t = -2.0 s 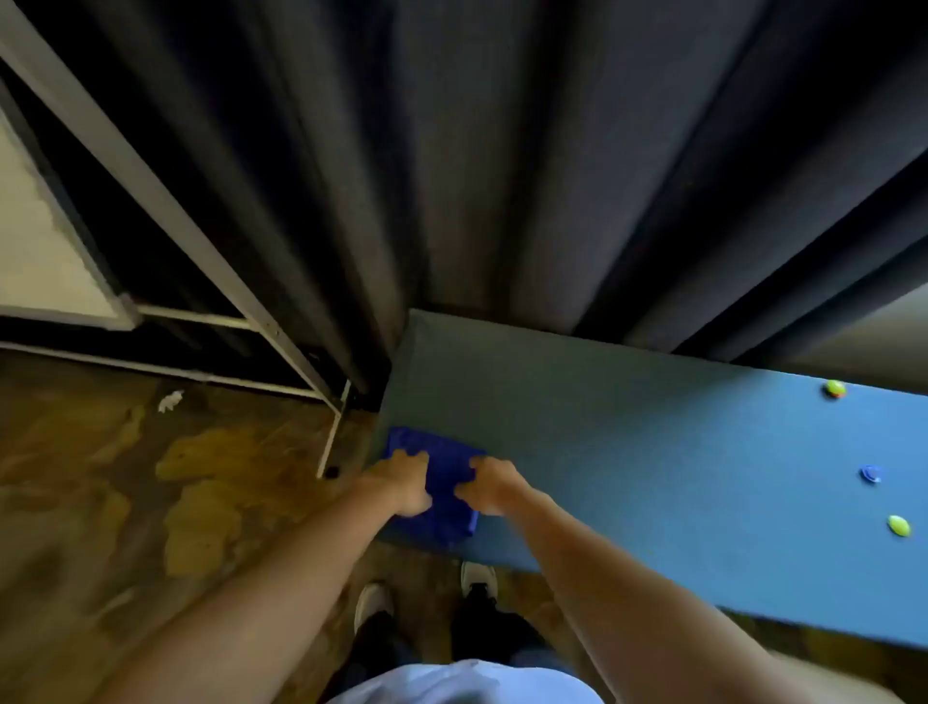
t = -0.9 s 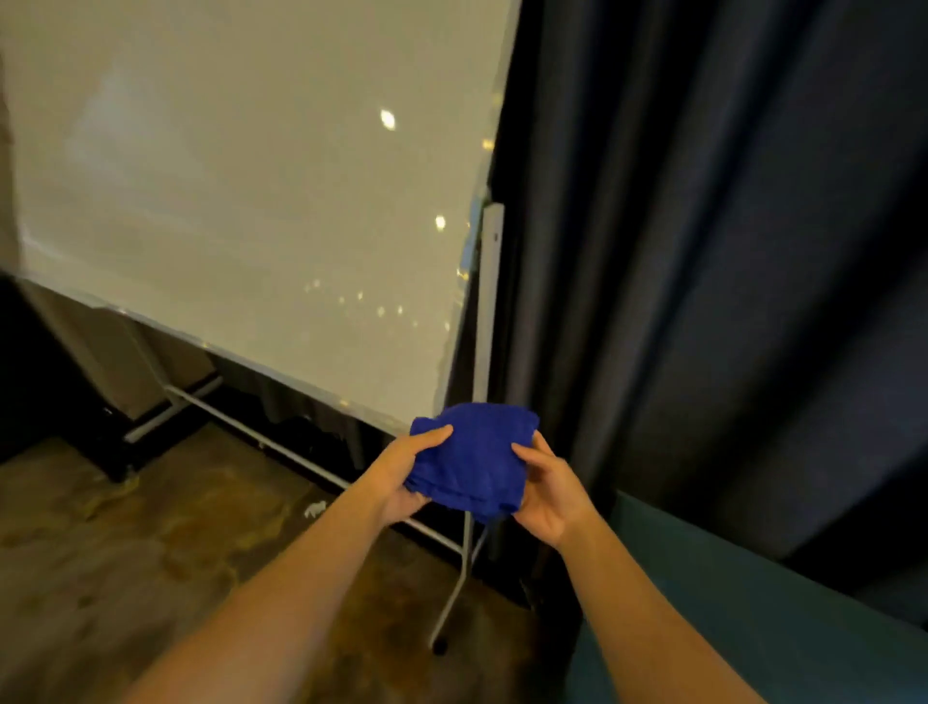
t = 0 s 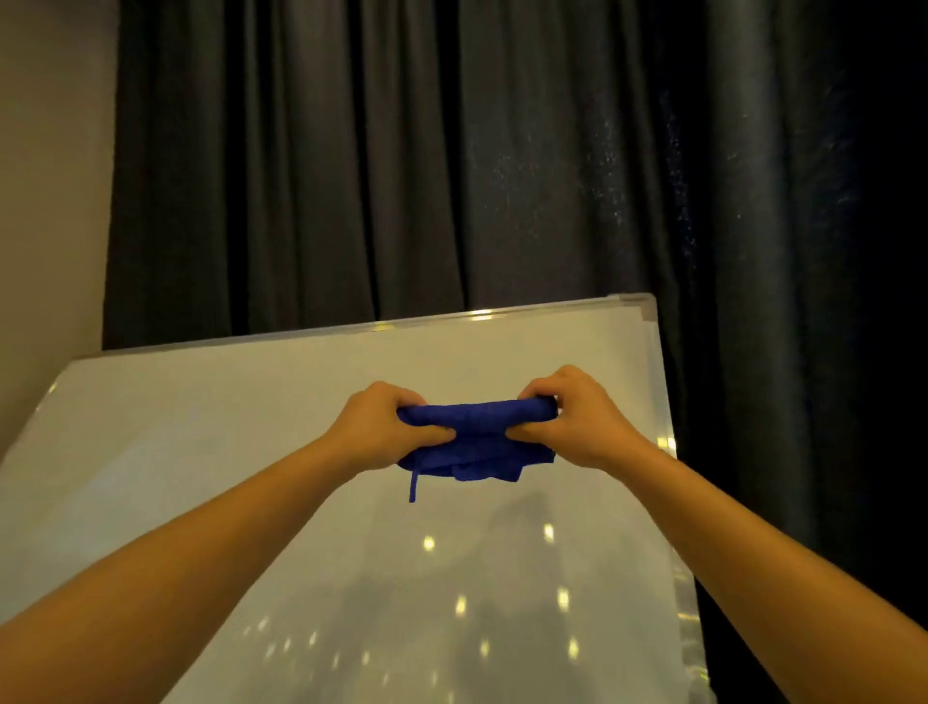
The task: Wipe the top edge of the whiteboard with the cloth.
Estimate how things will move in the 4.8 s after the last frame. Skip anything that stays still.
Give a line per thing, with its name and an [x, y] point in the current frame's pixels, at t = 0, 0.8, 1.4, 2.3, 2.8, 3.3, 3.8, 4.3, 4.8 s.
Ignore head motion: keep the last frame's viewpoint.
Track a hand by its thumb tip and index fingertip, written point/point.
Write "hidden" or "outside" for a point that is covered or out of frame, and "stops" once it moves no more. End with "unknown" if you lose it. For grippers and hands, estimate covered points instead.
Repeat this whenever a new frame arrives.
blue cloth: [477, 438] [397, 306] [392, 307] [431, 304] [414, 312] [431, 318] [513, 309] [623, 259] [633, 420]
left hand: [452, 426]/[443, 423] [380, 298]/[379, 308] [359, 298]/[364, 312] [371, 301]/[366, 323] [374, 302]/[368, 323] [398, 313]/[396, 321] [476, 299]/[467, 316] [535, 295]/[523, 309] [636, 313]/[641, 289]
right hand: [514, 426]/[512, 416] [418, 295]/[407, 284] [356, 296]/[371, 309] [409, 307]/[419, 310] [387, 311]/[399, 297] [407, 318]/[422, 306] [490, 312]/[500, 298] [634, 243]/[641, 233] [632, 415]/[640, 403]

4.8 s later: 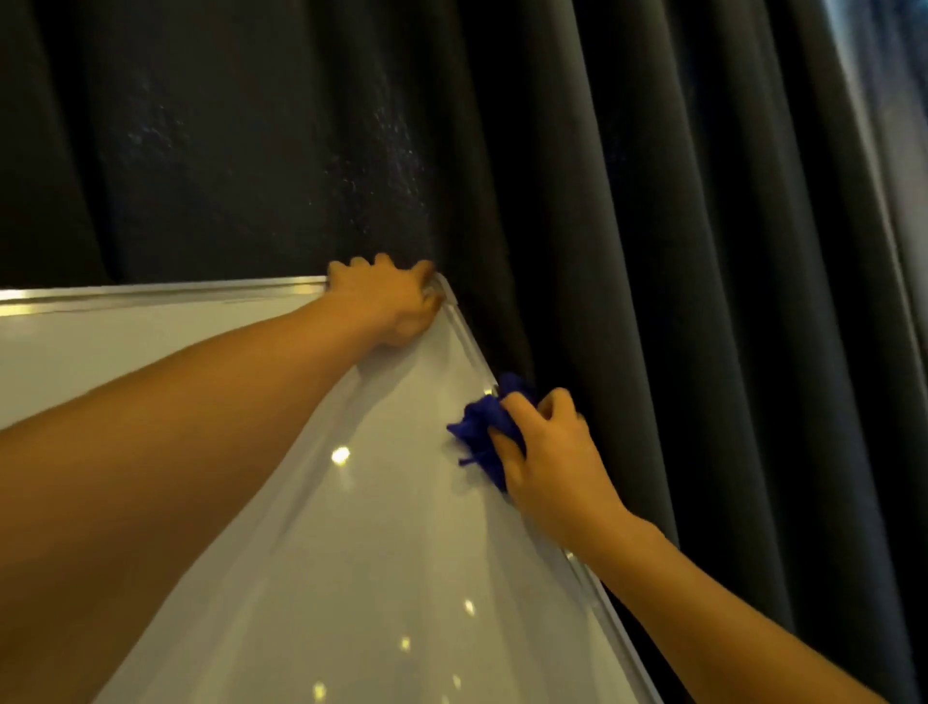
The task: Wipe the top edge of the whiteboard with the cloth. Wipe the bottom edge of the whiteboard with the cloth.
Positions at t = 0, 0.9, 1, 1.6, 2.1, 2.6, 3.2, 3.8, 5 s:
blue cloth: [490, 430] [592, 619] outside outside outside outside outside outside hidden
left hand: [441, 289]/[425, 261] [616, 516]/[574, 501] [649, 588]/[600, 560] [681, 686]/[624, 674] [687, 689]/[627, 677] outside/[654, 702] outside outside unknown
right hand: [489, 424]/[493, 405] [596, 648]/[602, 609] outside outside outside outside outside outside unknown

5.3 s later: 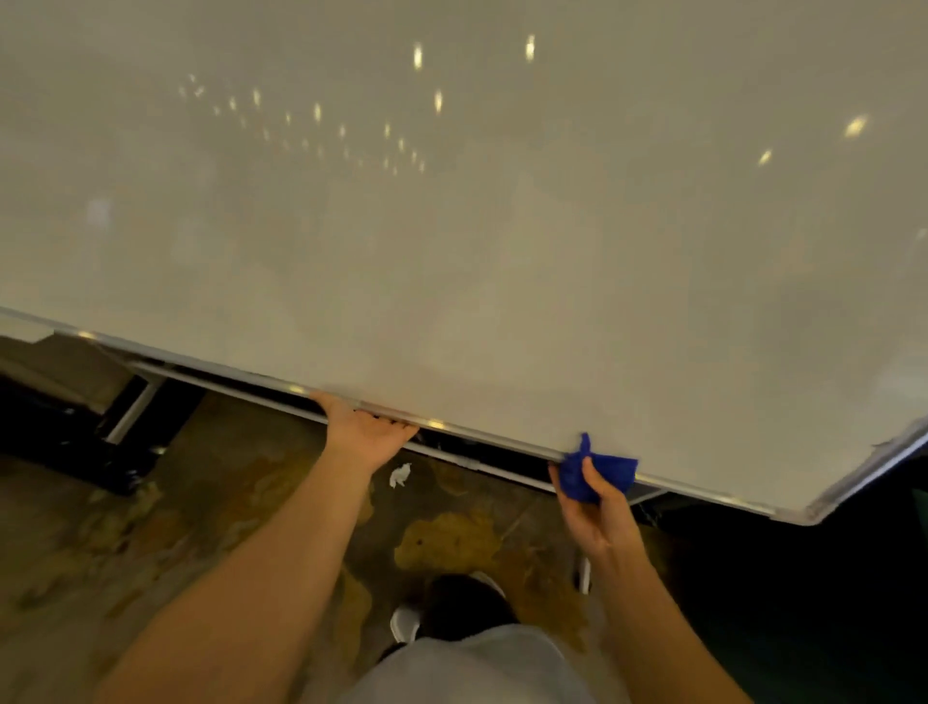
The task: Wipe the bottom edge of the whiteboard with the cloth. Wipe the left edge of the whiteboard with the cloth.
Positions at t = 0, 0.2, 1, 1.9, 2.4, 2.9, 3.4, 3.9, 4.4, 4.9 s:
blue cloth: [596, 473] [480, 443] [324, 396] [192, 354] [91, 325] [75, 314] outside outside outside outside
left hand: [325, 371]/[391, 374] [327, 372]/[388, 379] [130, 294]/[212, 315] [9, 277]/[96, 331] outside outside outside outside outside outside
right hand: [580, 459]/[583, 444] [459, 439]/[465, 428] [300, 390]/[300, 385] [169, 343]/[188, 335] [69, 313]/[93, 309] [50, 308]/[78, 324] outside outside outside outside

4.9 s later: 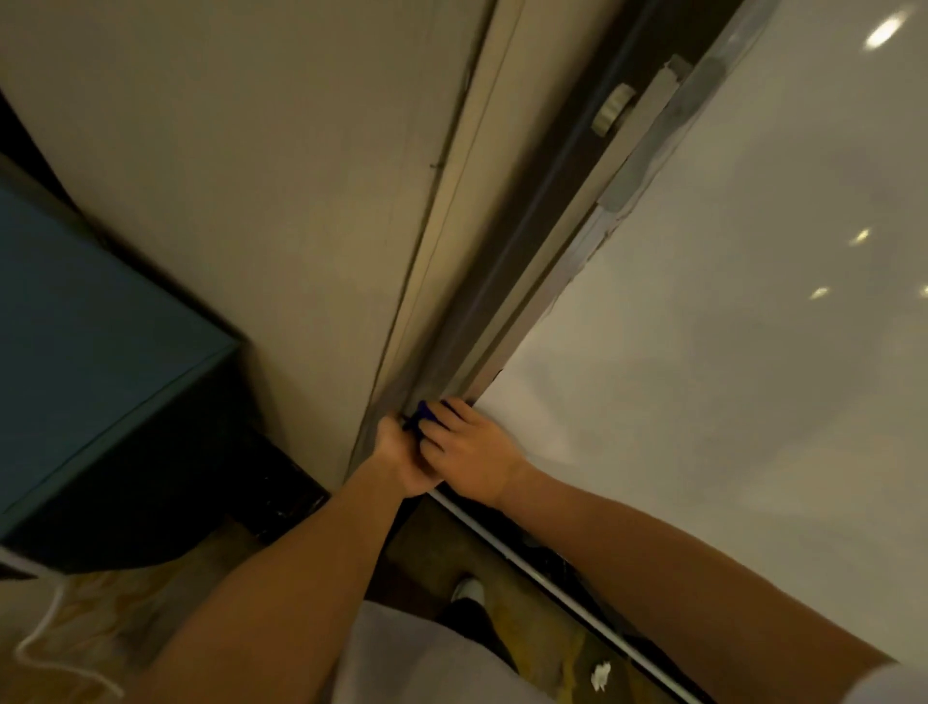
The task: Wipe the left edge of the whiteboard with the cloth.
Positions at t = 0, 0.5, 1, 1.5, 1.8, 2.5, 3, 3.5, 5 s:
blue cloth: [422, 420] [453, 379] [527, 322] [544, 291] [618, 276] outside outside outside hidden
left hand: [401, 404]/[444, 409] [404, 395]/[447, 418] [450, 354]/[461, 388] [468, 338]/[477, 370] [494, 322]/[495, 346] [628, 184]/[582, 249] outside outside unknown
right hand: [433, 453]/[429, 439] [474, 403]/[453, 376] [505, 358]/[520, 297] [513, 335]/[528, 285] [584, 297]/[610, 245] outside outside outside unknown

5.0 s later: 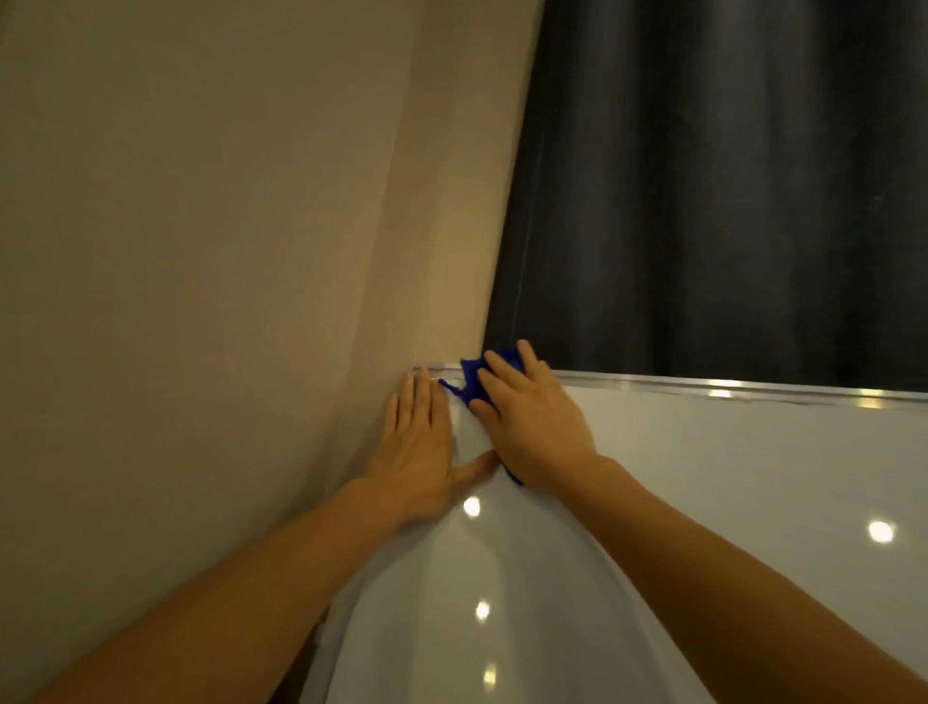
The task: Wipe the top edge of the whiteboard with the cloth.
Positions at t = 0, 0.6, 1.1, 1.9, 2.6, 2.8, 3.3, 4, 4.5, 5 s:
blue cloth: [493, 383] [674, 398] [891, 388] outside outside outside outside outside outside outside
left hand: [499, 453]/[432, 372] [616, 459]/[583, 381] [852, 450]/[784, 380] outside outside outside outside outside outside outside
right hand: [476, 400]/[479, 368] [667, 378]/[661, 350] [871, 427]/[865, 388] outside outside outside outside outside outside outside

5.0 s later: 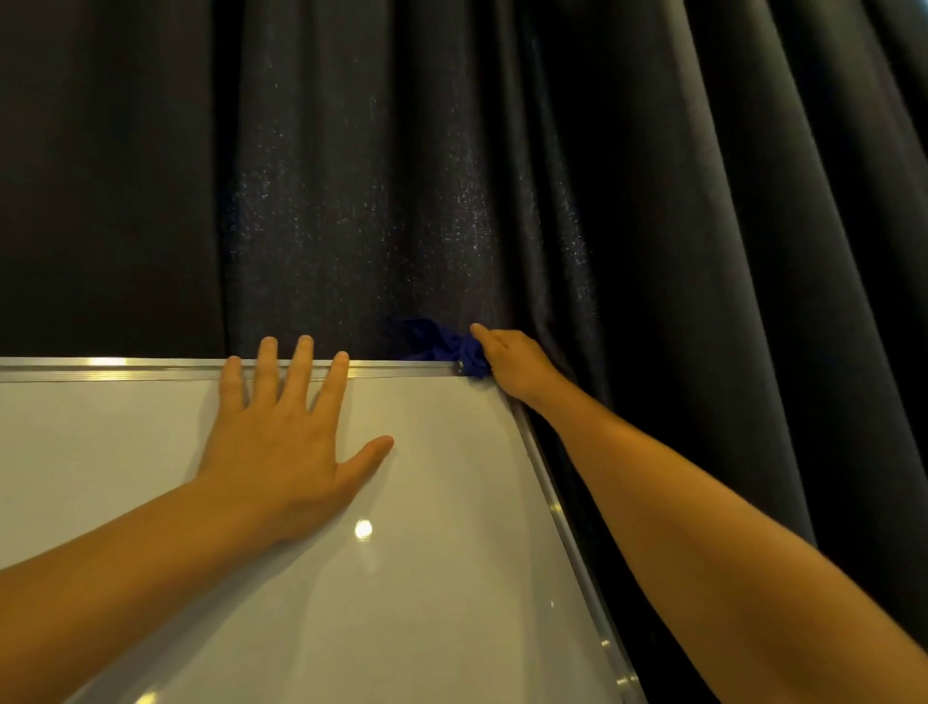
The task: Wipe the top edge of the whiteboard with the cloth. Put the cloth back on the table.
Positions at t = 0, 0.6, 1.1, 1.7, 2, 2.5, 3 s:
blue cloth: [452, 348] [581, 483] outside hidden hidden hidden hidden
left hand: [385, 433]/[339, 339] [398, 424]/[335, 344] [477, 628]/outside unknown
right hand: [475, 328]/[483, 364] [587, 429]/[599, 485] [479, 553]/[436, 584] unknown

